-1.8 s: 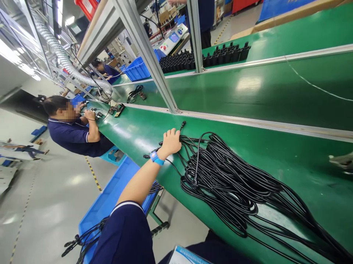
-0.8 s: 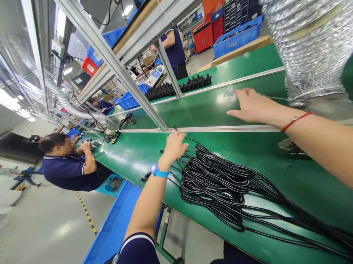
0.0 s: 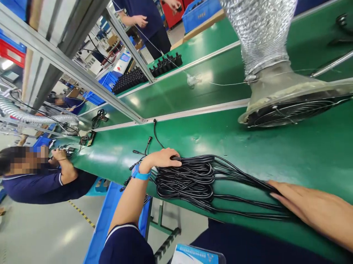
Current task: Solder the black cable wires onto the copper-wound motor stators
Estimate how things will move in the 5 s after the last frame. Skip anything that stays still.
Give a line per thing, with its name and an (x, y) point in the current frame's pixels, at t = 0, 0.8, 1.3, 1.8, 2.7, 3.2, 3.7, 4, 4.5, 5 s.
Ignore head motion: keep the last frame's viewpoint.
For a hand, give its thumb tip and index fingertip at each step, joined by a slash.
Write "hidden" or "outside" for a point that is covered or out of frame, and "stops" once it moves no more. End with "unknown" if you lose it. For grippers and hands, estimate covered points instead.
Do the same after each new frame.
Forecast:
coiled black cable: (190, 161) (187, 152) (198, 148) (192, 143) (189, 158) (189, 158) (184, 157) (188, 158) (193, 158) (201, 157)
left hand: (179, 164)/(179, 160) (171, 150)/(172, 148) (174, 147)/(178, 146) (176, 142)/(180, 139) (233, 117)/(225, 126) (303, 179)/(284, 190) (290, 158)/(282, 157) (308, 150)/(297, 160) (332, 154)/(320, 156) (333, 143)/(326, 148)
right hand: (278, 202)/(261, 188) (243, 166)/(232, 160) (243, 166)/(228, 152) unknown

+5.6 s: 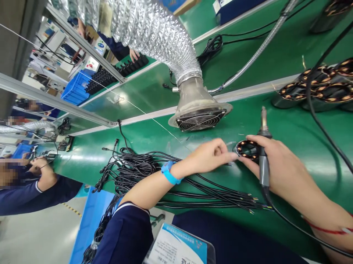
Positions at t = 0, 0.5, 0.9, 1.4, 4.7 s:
coiled black cable: (140, 160) (139, 158) (139, 159) (139, 161) (149, 157)
soldering iron: (264, 153) (258, 157) (260, 159) (281, 163) (264, 171)
copper-wound motor stator: (247, 150) (242, 154) (243, 154) (245, 151) (239, 152)
left hand: (240, 155)/(227, 155) (232, 151)/(231, 158) (231, 147)/(227, 153) (227, 164)/(223, 163) (222, 151)/(218, 153)
right hand: (240, 157)/(244, 138) (236, 162)/(238, 142) (242, 161)/(237, 142) (255, 160)/(255, 142) (263, 174)/(256, 165)

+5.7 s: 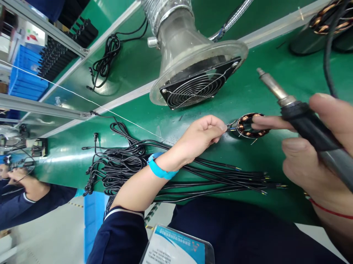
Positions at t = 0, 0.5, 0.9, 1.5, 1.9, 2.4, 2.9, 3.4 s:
coiled black cable: (135, 150) (128, 154) (127, 157) (125, 161) (126, 160) (129, 157) (133, 157) (136, 156)
soldering iron: (306, 123) (287, 131) (277, 129) (281, 128) (280, 131) (263, 126) (303, 175) (296, 173)
left hand: (226, 127)/(222, 130) (223, 127)/(223, 130) (226, 125)/(220, 128) (227, 128)/(225, 131) (222, 132)/(222, 137) (220, 130)/(220, 132) (223, 131)/(221, 135) (222, 131)/(223, 138)
right hand: (279, 138)/(304, 95) (246, 131)/(261, 100) (240, 128)/(253, 98) (242, 128)/(260, 95) (244, 132)/(250, 103) (239, 125)/(242, 101) (280, 172)/(280, 160) (271, 169)/(272, 162)

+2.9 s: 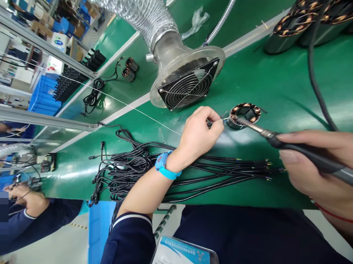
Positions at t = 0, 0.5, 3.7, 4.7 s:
soldering iron: (295, 149) (288, 147) (290, 135) (263, 121)
right hand: (274, 150)/(273, 139) (264, 147)/(266, 142) (268, 141)/(266, 122) (237, 126)/(242, 101)

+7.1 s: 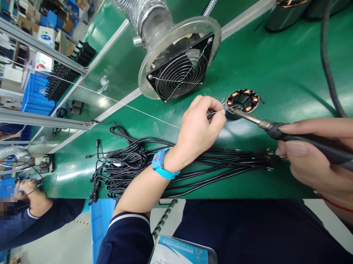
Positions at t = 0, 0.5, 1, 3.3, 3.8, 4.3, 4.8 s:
soldering iron: hidden hidden hidden (308, 123) (293, 85) (271, 96) (259, 97)
left hand: (218, 111)/(219, 115) (219, 111)/(219, 115) (218, 112)/(220, 115) (220, 109)/(222, 115) (220, 110)/(222, 114) (220, 109)/(222, 115) (217, 106)/(212, 110)

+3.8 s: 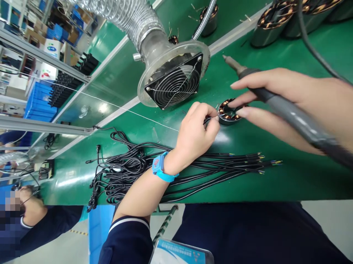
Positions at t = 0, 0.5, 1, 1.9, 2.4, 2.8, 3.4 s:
soldering iron: (270, 98) (255, 106) (246, 106) (249, 117) (248, 115) (244, 116) (246, 115)
copper-wound motor stator: (231, 111) (230, 112) (229, 115) (228, 124) (229, 124) (228, 125) (231, 124)
left hand: (213, 117)/(215, 121) (212, 117)/(215, 122) (209, 114)/(205, 117) (216, 115)/(211, 123) (227, 115)/(217, 123) (218, 117)/(213, 120) (220, 119)/(223, 122)
right hand: (242, 111)/(233, 86) (231, 116)/(227, 93) (227, 119)/(219, 95) (225, 124)/(221, 105) (226, 124)/(222, 102) (222, 122)/(219, 102) (231, 119)/(226, 104)

